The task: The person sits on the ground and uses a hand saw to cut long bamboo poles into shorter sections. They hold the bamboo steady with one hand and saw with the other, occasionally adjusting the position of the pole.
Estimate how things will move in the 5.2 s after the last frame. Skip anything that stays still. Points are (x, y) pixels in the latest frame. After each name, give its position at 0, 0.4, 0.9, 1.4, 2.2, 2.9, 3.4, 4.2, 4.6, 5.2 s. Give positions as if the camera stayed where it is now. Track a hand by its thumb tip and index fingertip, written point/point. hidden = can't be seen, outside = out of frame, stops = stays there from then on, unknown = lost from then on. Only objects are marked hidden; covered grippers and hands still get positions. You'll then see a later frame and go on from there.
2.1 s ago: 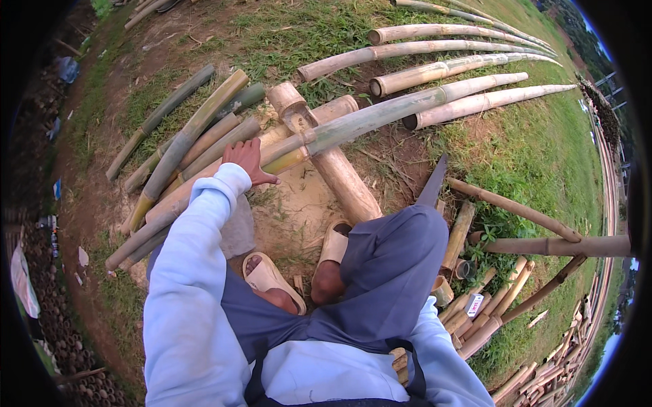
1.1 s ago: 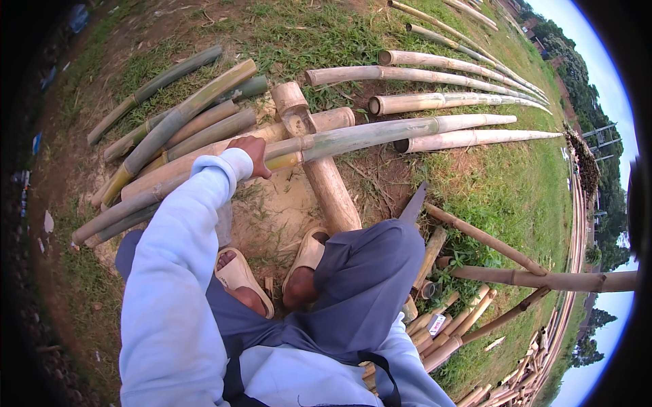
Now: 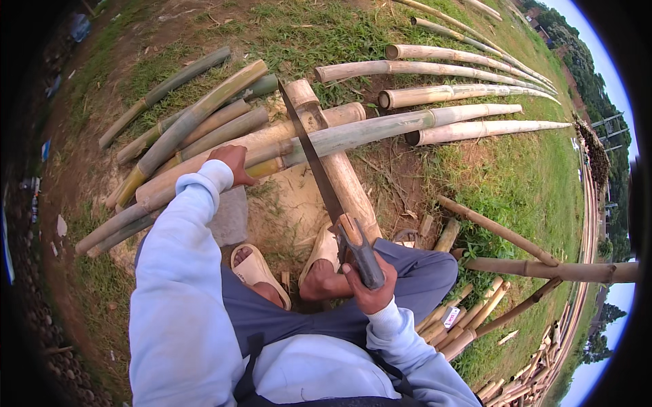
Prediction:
hand saw: (329, 193) (323, 208) (321, 202) (321, 205) (309, 163) (330, 222) (326, 214) (311, 162) stops
thin tan bamboo stick: (166, 196) (167, 195) (167, 196) (166, 199) (168, 194) (168, 197) (170, 196) (180, 213) (236, 233) (240, 243)
left hand: (251, 180)/(239, 163) (248, 182)/(237, 162) (247, 185)/(238, 157) (248, 182)/(236, 165) (252, 181)/(240, 161) (251, 185)/(241, 163) (252, 185)/(240, 165) (265, 194)/(256, 173) (265, 189)/(258, 168) (265, 172)/(246, 145)
right hand: (344, 265)/(352, 259) (342, 296)/(347, 278) (341, 277)/(342, 265) (344, 287)/(343, 263) (323, 234)/(329, 229) (354, 315)/(354, 295) (349, 304)/(347, 282) (329, 221)/(336, 228) (324, 225)/(333, 225) (323, 227)/(326, 215)

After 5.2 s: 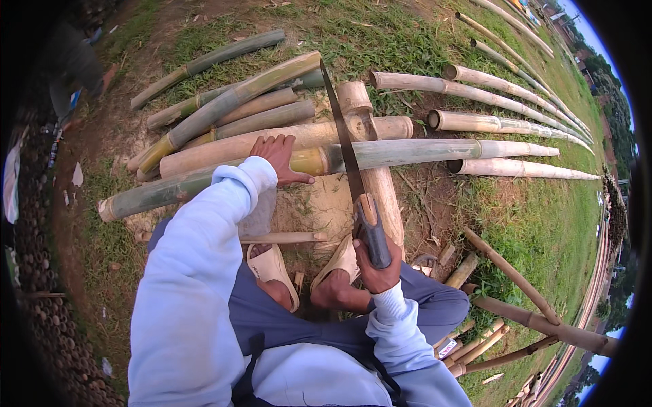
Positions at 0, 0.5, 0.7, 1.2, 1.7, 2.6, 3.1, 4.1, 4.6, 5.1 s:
hand saw: (352, 171) (354, 170) (357, 171) (357, 176) (353, 174) (355, 158) (353, 156) (356, 163) (357, 178) (354, 179)
short yellow-green bamboo section: (220, 106) (228, 105) (228, 106) (218, 74) (239, 75) stops
left hand: (303, 171)/(288, 138) (216, 130)/(206, 103) (213, 132)/(206, 105) (206, 79)/(210, 55) (298, 180)/(287, 140) (294, 175)/(287, 148) (290, 173)/(288, 148) (292, 172)/(291, 146) (291, 177)/(289, 151) (293, 176)/(286, 150)
right hand: (354, 243)/(360, 231) (361, 263)/(365, 250) (364, 263)/(370, 257) (364, 271)/(368, 258) (354, 248)/(360, 236) (357, 233)/(362, 229) (352, 226)/(359, 219) (358, 232)/(362, 227) (363, 252)/(368, 247) (352, 255)/(360, 241)

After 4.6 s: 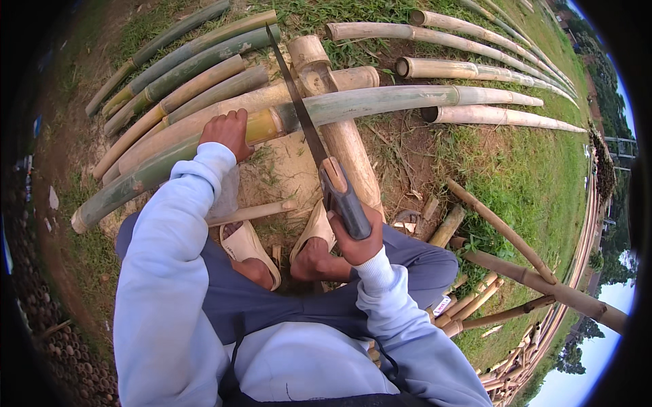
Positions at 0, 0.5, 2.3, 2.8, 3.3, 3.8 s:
hand saw: (312, 137) (308, 139) (333, 218) (321, 181) (305, 120) (306, 141)
right hand: (329, 218)/(335, 211) (317, 223)/(325, 206) (354, 309)/(355, 292) (338, 267)/(342, 251) (312, 202)/(320, 190) (303, 200)/(312, 188)

